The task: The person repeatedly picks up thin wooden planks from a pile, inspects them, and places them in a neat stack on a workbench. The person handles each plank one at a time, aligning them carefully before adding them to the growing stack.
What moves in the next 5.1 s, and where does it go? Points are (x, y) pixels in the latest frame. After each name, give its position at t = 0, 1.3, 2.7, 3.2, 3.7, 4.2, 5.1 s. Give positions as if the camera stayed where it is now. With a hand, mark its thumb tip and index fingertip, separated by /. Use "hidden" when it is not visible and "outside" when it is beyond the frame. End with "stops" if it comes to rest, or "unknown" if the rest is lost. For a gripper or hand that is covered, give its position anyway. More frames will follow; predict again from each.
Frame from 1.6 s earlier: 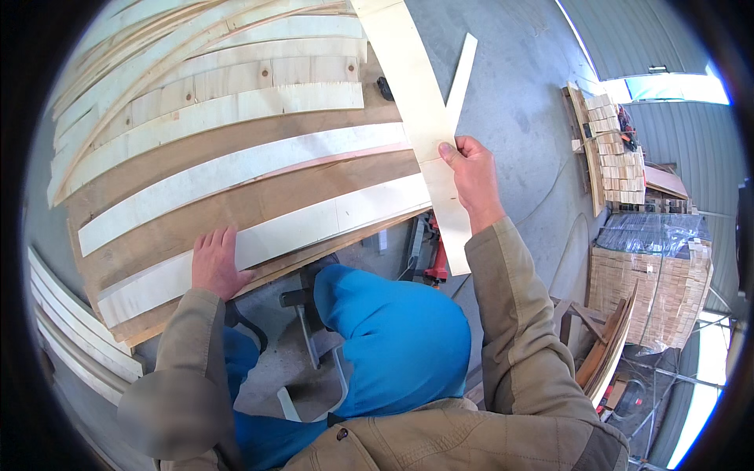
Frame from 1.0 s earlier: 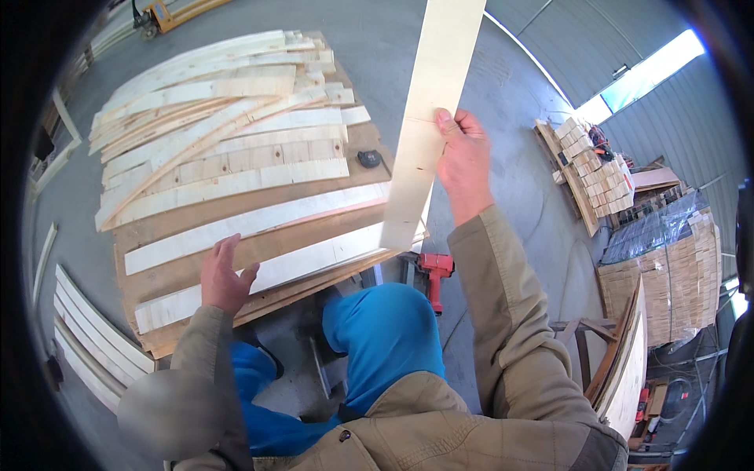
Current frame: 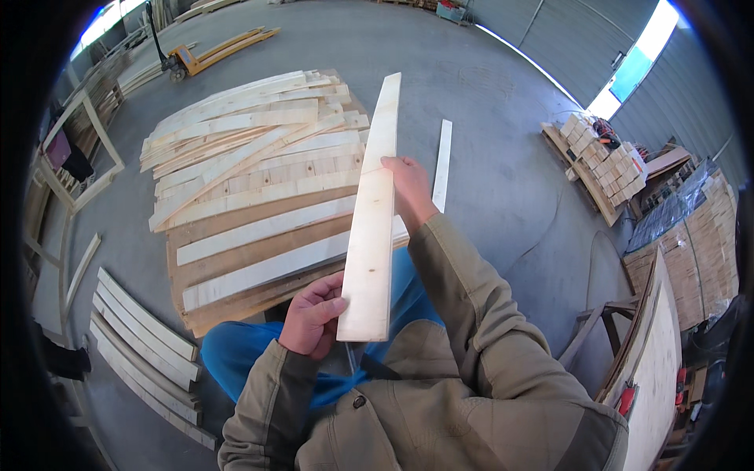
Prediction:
thin pale wooden plank: (377, 177) (373, 211) (371, 186) (324, 108) (252, 56) (267, 232) (307, 239)
left hand: (344, 302)/(354, 273) (359, 320)/(363, 295) (364, 330)/(362, 306) (364, 315)/(355, 293) (295, 263)/(289, 247) (197, 244)/(207, 234) (206, 270)/(213, 262)
right hand: (384, 158)/(382, 164) (379, 212)/(368, 216) (383, 198)/(374, 200) (339, 162)/(339, 167) (345, 131)/(345, 131) (364, 216)/(363, 215) (386, 249)/(378, 248)

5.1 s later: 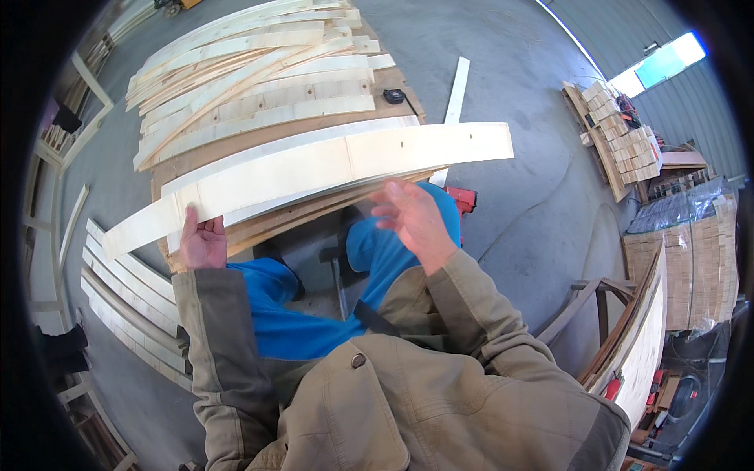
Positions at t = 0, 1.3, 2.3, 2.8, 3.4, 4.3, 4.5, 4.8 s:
thin pale wooden plank: (300, 168) (261, 193) (257, 203) (253, 219) (249, 225) (268, 207) (282, 198) (298, 189)
left hand: (187, 209)/(195, 199) (209, 213)/(217, 200) (193, 226)/(195, 199) (188, 253)/(191, 229) (197, 262)/(189, 199) (192, 235)/(190, 196) (194, 229)/(189, 203) (191, 226)/(190, 217)
right hand: (392, 186)/(382, 184) (401, 161)/(398, 162) (425, 170)/(418, 158) (423, 179)/(414, 162) (425, 188)/(421, 157) (417, 170)/(412, 151) (409, 178)/(408, 155) (393, 189)/(386, 168)

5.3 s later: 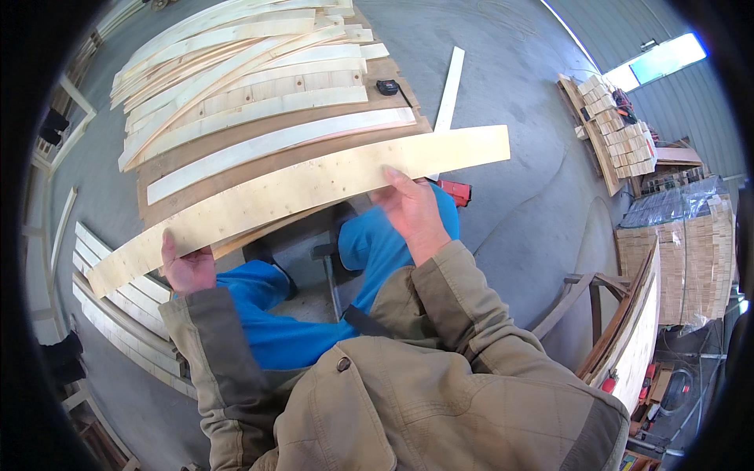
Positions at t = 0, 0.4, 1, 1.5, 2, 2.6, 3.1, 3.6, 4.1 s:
thin pale wooden plank: (300, 187) (307, 186) (267, 198) (263, 193) (272, 154) (295, 148) (308, 176) (308, 186) (308, 185)
left hand: (164, 233)/(172, 222) (157, 238)/(167, 224) (174, 231)/(181, 222) (189, 226)/(194, 210) (208, 196)/(211, 164) (207, 188)/(210, 188) (228, 209)/(229, 207) (230, 224)/(234, 224) (232, 222)/(235, 227)
right hand: (390, 168)/(387, 159) (414, 156)/(389, 155) (411, 159)/(397, 155) (451, 162)/(442, 145) (514, 141)/(491, 113) (432, 117)/(429, 113) (407, 157)/(404, 156) (389, 163)/(388, 168) (389, 164)/(389, 172)

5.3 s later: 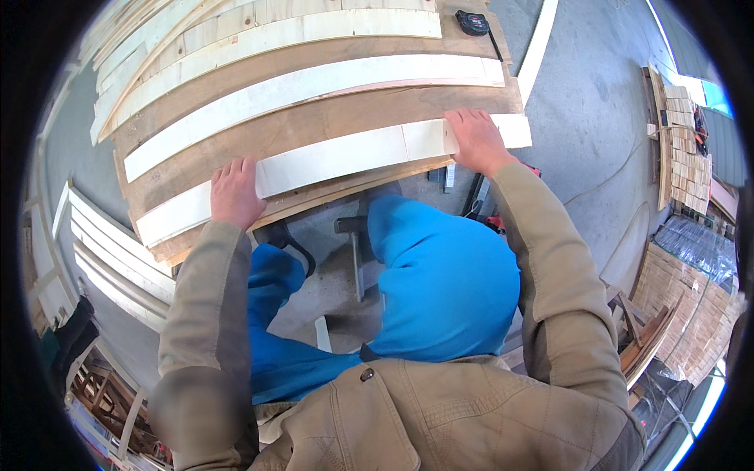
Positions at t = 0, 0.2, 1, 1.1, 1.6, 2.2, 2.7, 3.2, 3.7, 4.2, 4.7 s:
thin pale wooden plank: (336, 157) (335, 157) (323, 162) (327, 160) (337, 156) (385, 147) hidden hidden hidden hidden hidden
stack of thin wooden planks: (336, 162) (335, 163) (323, 166) (327, 165) (337, 160) (380, 146) (379, 151) (351, 173) (334, 158) (321, 162) (330, 158)
left hand: (254, 197)/(254, 162) (255, 195)/(255, 163) (259, 199)/(258, 160) (257, 198)/(259, 160) (254, 198)/(255, 160) (358, 176)/(345, 132) (356, 176)/(351, 151) (351, 188)/(348, 165) (337, 172)/(333, 150) (344, 173)/(335, 155) (334, 180)/(325, 148)
right hand: (457, 143)/(448, 117) (458, 142)/(448, 119) (462, 144)/(447, 120) (464, 144)/(448, 120) (463, 144)/(440, 114) (477, 134)/(454, 108) (487, 158)/(498, 106) (509, 147)/(517, 118) (478, 138)/(484, 116) (443, 151)/(438, 113) (425, 142)/(418, 131)

